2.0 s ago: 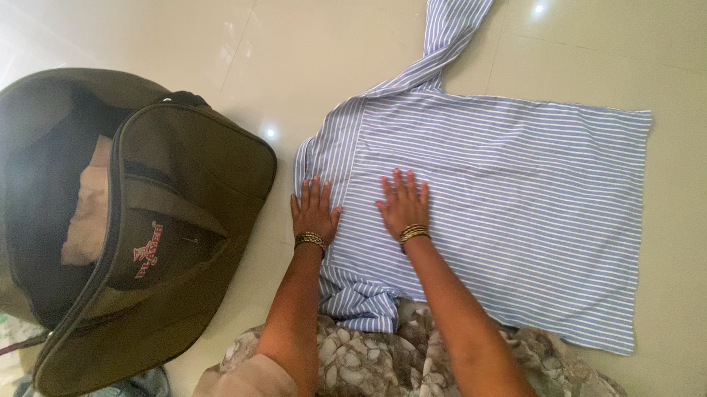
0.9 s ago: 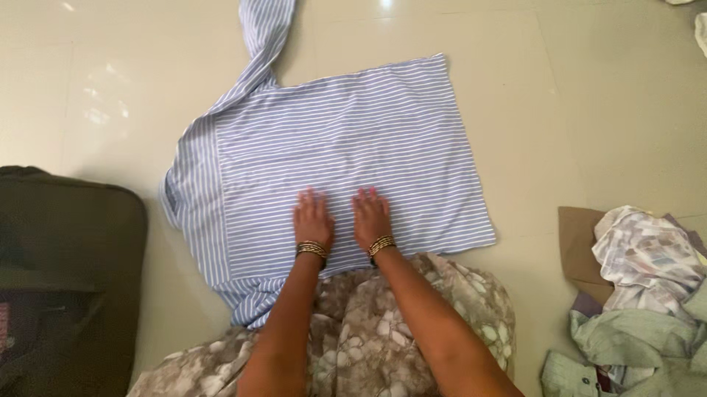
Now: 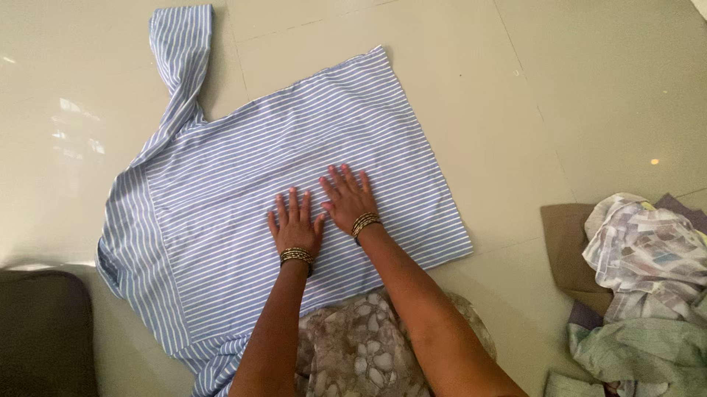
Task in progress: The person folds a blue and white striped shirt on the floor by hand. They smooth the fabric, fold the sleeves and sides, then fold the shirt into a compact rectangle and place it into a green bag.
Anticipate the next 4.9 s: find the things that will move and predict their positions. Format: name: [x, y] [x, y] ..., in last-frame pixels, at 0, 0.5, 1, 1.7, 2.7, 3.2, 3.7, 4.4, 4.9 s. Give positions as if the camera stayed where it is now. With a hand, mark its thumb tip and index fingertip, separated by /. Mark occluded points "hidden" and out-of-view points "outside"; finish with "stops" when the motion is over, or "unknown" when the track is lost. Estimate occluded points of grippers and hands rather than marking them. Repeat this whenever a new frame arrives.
left hand: [322, 213]/[306, 192] [317, 214]/[294, 195] [346, 250]/[322, 226] [353, 263]/[330, 239] [346, 232]/[326, 210] [300, 211]/[293, 190] [251, 227]/[223, 212] [320, 309]/[304, 276] [240, 313]/[232, 299]
right hand: [322, 201]/[320, 176] [412, 182]/[432, 161] [407, 224]/[413, 196] [441, 236]/[451, 209] [334, 243]/[326, 211] [297, 211]/[289, 189] [391, 179]/[403, 154] [429, 258]/[432, 226] [467, 250]/[466, 239]

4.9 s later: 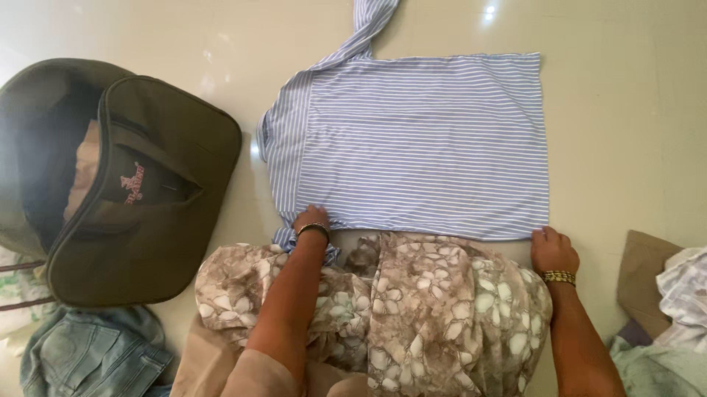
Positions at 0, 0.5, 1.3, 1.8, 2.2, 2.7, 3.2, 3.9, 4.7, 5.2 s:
blue and white striped shirt: [403, 146] [400, 140] [395, 135] [401, 128] [401, 128] [401, 128] [401, 128] [401, 128] [398, 137] [393, 136]
left hand: [322, 220]/[319, 209] [306, 203]/[305, 200] [316, 145]/[315, 124] [438, 195]/[428, 176] [418, 190]/[412, 170] [435, 192]/[427, 168] [433, 191]/[424, 167] [376, 182]/[364, 159] [354, 187]/[349, 169] [309, 198]/[291, 180]
right hand: [535, 239]/[536, 232] [554, 211]/[552, 217] [531, 179]/[540, 174] [431, 194]/[436, 170] [483, 183]/[496, 171] [461, 164]/[478, 148] [478, 167]/[500, 154] [433, 183]/[444, 165] [442, 187]/[453, 167] [439, 186]/[456, 166]

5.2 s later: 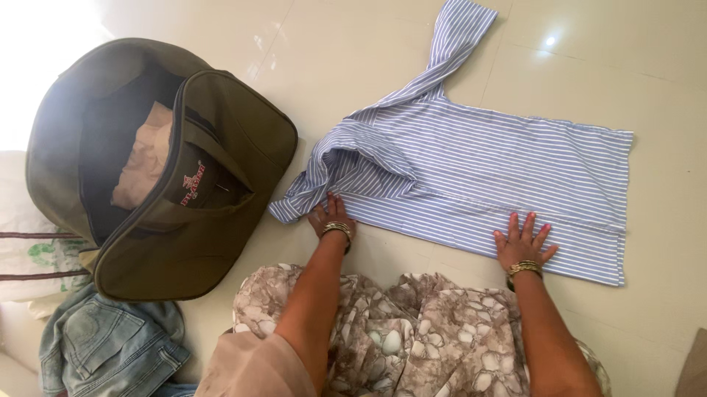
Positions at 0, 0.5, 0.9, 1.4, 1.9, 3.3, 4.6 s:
blue and white striped shirt: [464, 179] [464, 179] [464, 179] [464, 179] [464, 179] [464, 179] [470, 196]
left hand: [354, 217]/[337, 195] [362, 205]/[346, 193] [357, 199]/[333, 187] [430, 211]/[423, 189] [467, 225]/[459, 199] [427, 243]/[412, 218] [367, 173]/[368, 175]
right hand: [493, 230]/[515, 213] [353, 237]/[351, 212] [398, 226]/[406, 204] [431, 215]/[437, 194] [479, 218]/[493, 201] [525, 245]/[537, 233] [426, 270]/[426, 251]

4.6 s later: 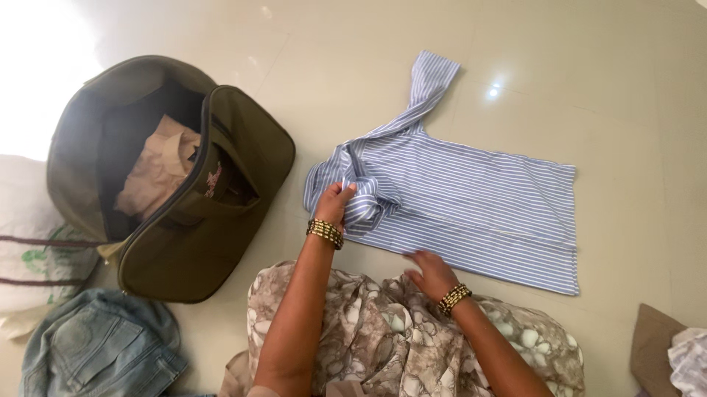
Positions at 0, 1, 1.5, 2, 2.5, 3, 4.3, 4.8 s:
blue and white striped shirt: [442, 204] [435, 202] [437, 197] [441, 204] [441, 201] [422, 196] [423, 199] [430, 198]
left hand: [353, 186]/[353, 188] [380, 205]/[377, 188] [381, 198]/[378, 182] [378, 220]/[376, 218] [377, 216]/[379, 215] [397, 197]/[400, 196] [367, 187]/[367, 197] [349, 209]/[345, 220]
right hand: [407, 272]/[406, 256] [404, 236]/[404, 234] [413, 209]/[422, 207] [512, 132]/[518, 104] [528, 96]/[516, 88] [541, 218]/[520, 206] [519, 261]/[542, 261] [537, 247]/[548, 253]

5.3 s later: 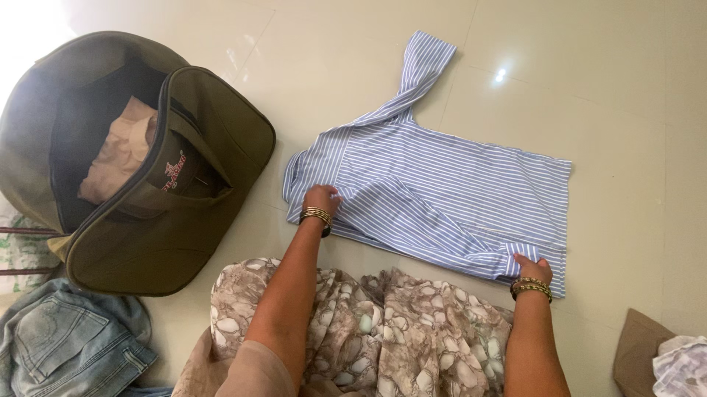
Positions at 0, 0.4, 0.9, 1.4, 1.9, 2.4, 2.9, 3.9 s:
left hand: [338, 201]/[334, 194] [324, 193]/[322, 192] [318, 198]/[324, 188] [351, 205]/[340, 190] [324, 197]/[325, 199] [311, 204]/[309, 207] [377, 209]/[379, 199] [388, 211]/[385, 189]
right hand: [513, 252]/[530, 256] [514, 253]/[523, 254] [513, 253]/[526, 256] [513, 253]/[522, 257] [507, 253]/[517, 251] [510, 250]/[522, 242] [392, 207]/[388, 202] [393, 216]/[406, 196]

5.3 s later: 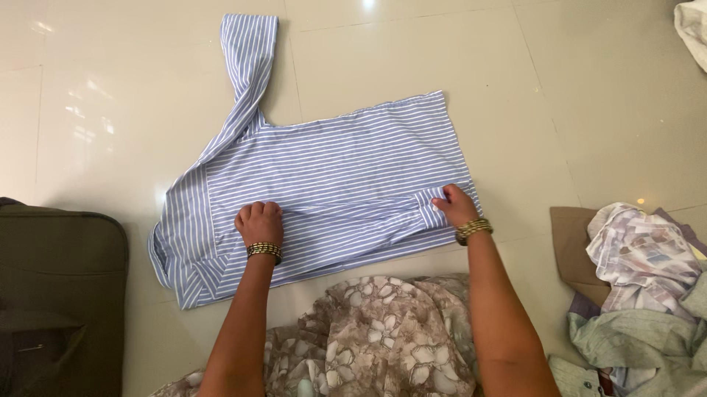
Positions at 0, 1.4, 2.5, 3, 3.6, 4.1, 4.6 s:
blue and white striped shirt: [315, 198] [315, 215] stops
left hand: [278, 211]/[277, 210] [315, 226]/[296, 207] [237, 245]/[217, 229] [318, 237]/[304, 215] [292, 266]/[261, 238] [281, 292]/[258, 265] [266, 243]/[267, 225]
right hand: [433, 201]/[443, 197] [353, 222]/[367, 196] [339, 228]/[351, 202] [327, 240]/[330, 215] [383, 246]/[386, 233] [390, 261]/[390, 252] [287, 253]/[279, 240]

